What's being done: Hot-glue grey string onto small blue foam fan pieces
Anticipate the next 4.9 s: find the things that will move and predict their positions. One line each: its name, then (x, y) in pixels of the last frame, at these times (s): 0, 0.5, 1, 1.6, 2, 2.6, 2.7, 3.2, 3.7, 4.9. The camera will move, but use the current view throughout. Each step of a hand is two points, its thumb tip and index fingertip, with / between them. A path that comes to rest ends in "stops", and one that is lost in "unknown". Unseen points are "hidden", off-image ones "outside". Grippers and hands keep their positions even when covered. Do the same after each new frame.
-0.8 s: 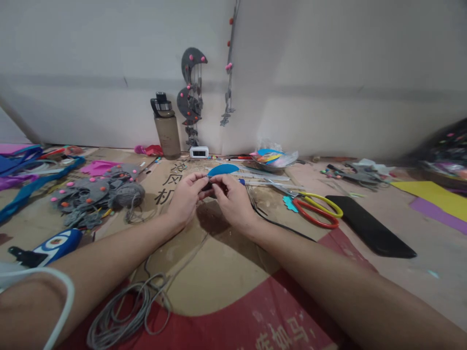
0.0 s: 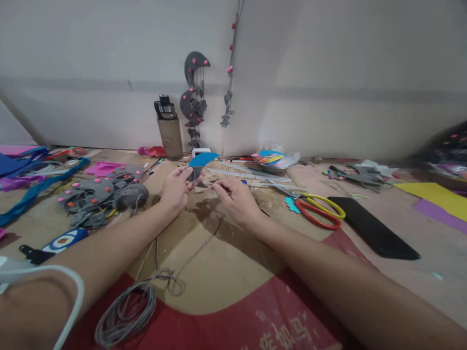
blue hot glue gun: (243, 182) (232, 186) (242, 173) (227, 176) stops
left hand: (194, 168)/(192, 169) (191, 169)/(190, 170) (189, 169)/(190, 170) (195, 171)/(195, 172) (200, 174)/(198, 175) (201, 174)/(197, 176) (201, 174)/(197, 176) (201, 175)/(198, 176) (199, 173)/(195, 175) (198, 172)/(196, 173)
right hand: (216, 184)/(214, 190) (233, 194)/(241, 189) (239, 186)/(240, 184) (223, 189)/(222, 181) (221, 192)/(220, 186) (220, 192)/(220, 185) stops

